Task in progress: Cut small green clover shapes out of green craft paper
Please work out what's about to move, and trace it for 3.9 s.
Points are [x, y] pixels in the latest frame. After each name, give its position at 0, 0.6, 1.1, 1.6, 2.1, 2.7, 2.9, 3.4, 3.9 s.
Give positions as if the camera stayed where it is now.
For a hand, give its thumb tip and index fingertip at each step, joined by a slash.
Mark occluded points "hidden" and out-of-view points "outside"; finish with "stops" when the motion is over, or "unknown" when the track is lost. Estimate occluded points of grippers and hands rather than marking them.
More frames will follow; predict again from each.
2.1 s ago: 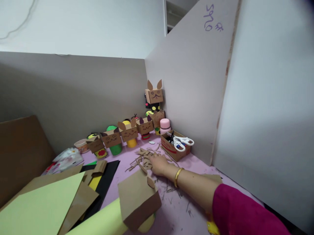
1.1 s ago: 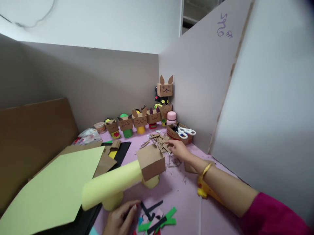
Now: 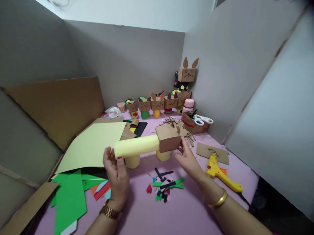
black paper strip: [167, 185] [167, 185] [165, 186] [163, 173] [164, 172] [161, 176] [158, 167] [155, 164] hidden
left hand: [120, 157]/[107, 148] [144, 172]/[150, 167] [164, 187]/[166, 188] [155, 174]/[159, 177] [154, 171]/[157, 174] [157, 173]/[160, 175] [151, 167]/[153, 164] [149, 164]/[151, 161] [156, 171]/[160, 169]
right hand: [174, 154]/[177, 133] [180, 157]/[177, 157] [168, 179]/[167, 179] [172, 184]/[169, 178] [171, 173]/[167, 173] [166, 173]/[164, 176] [166, 169]/[164, 171] [161, 176]/[160, 176] [160, 174]/[159, 176]

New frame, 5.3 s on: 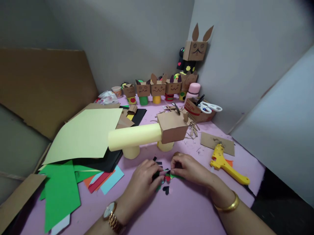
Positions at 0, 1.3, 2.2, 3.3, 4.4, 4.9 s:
green paper strip: [166, 174] [165, 172] [164, 167] [148, 157] stops
notched green paper strip: hidden [177, 174] hidden [173, 172] [162, 172] [157, 168]
left hand: [164, 176]/[165, 176] [159, 174]/[162, 170] [159, 166]/[163, 169] [158, 171]/[159, 173] [161, 175]/[165, 173] unknown
right hand: [172, 171]/[172, 172] [180, 177]/[178, 175] [171, 168]/[169, 168] [182, 175]/[179, 174] [168, 172]/[166, 177] [168, 166]/[162, 167]

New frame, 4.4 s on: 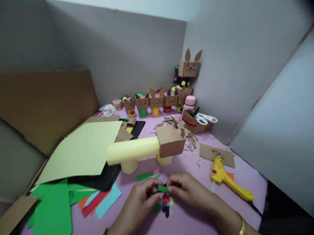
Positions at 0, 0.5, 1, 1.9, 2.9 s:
black paper strip: [149, 166] [149, 166] [149, 166] [158, 172] [151, 176]
green paper strip: [144, 176] [144, 176] [152, 175] [151, 173] [146, 175]
notched green paper strip: [162, 189] [157, 184] [153, 181] hidden hidden
right hand: [169, 188]/[167, 194] [168, 181]/[163, 183] [170, 177]/[165, 180] [167, 191]/[161, 192] [172, 181]/[168, 185]

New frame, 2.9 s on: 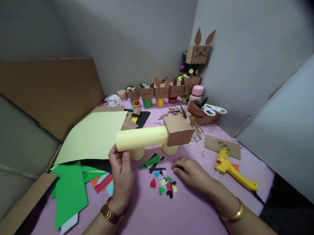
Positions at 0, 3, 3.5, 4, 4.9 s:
right hand: [175, 168]/[172, 172] [191, 156]/[188, 151] unknown

